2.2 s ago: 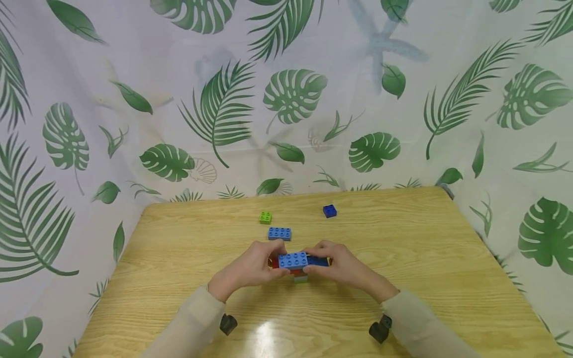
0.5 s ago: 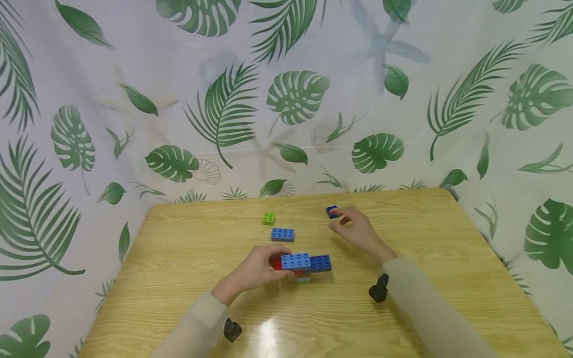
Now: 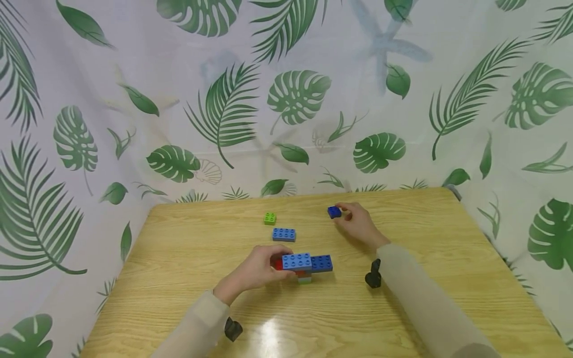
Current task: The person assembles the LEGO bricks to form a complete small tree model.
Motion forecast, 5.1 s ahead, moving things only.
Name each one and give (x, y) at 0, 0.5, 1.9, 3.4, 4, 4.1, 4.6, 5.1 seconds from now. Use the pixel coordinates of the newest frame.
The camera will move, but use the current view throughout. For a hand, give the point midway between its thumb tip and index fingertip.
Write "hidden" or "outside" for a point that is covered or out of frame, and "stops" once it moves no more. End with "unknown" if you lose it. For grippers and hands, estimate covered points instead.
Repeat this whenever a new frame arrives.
small dark blue square brick: (334, 212) (334, 212) (322, 242) (317, 259) stops
left hand: (303, 258) (302, 258) (303, 257) (302, 259) (291, 236) (290, 232) stops
right hand: (340, 209) (339, 209) (325, 239) (320, 253) stops

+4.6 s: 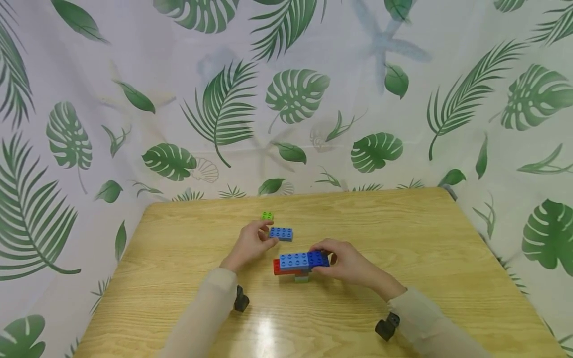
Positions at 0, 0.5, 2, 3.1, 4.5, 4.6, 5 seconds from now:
light blue rectangular brick: (281, 234) (282, 234) (293, 240) (300, 256) stops
left hand: (286, 226) (286, 230) (295, 239) (300, 253) (301, 255) (302, 255) (289, 228)

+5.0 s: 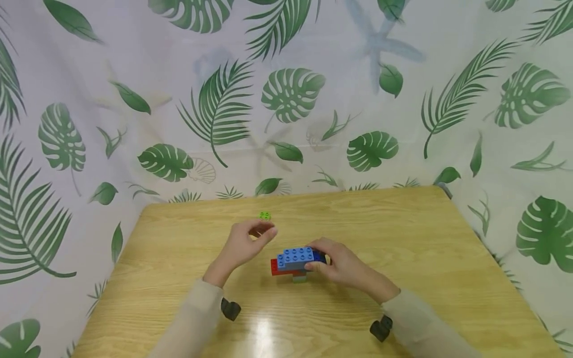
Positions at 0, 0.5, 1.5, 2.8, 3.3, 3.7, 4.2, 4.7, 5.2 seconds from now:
small lime green square brick: (265, 216) (265, 218) (264, 218) (282, 228) (292, 240) (297, 247) stops
left hand: (286, 228) (274, 215) (275, 215) (292, 227) (301, 239) (305, 246) (305, 250) (305, 249) (294, 256)

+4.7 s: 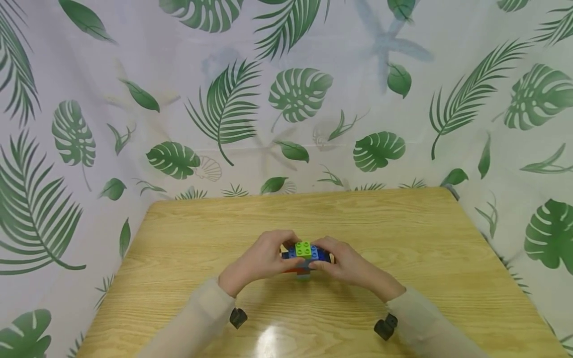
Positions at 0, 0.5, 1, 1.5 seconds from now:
multicolored LEGO tree model: (303, 266) (302, 264) (300, 244) hidden
small dark blue square brick: (321, 255) (321, 254) (315, 236) hidden
light blue rectangular brick: (304, 256) (303, 257) (299, 229) hidden
small lime green square brick: (304, 249) (303, 249) (299, 220) hidden
left hand: (310, 249) (299, 256) (295, 236) unknown
right hand: (316, 250) (318, 251) (323, 234) unknown

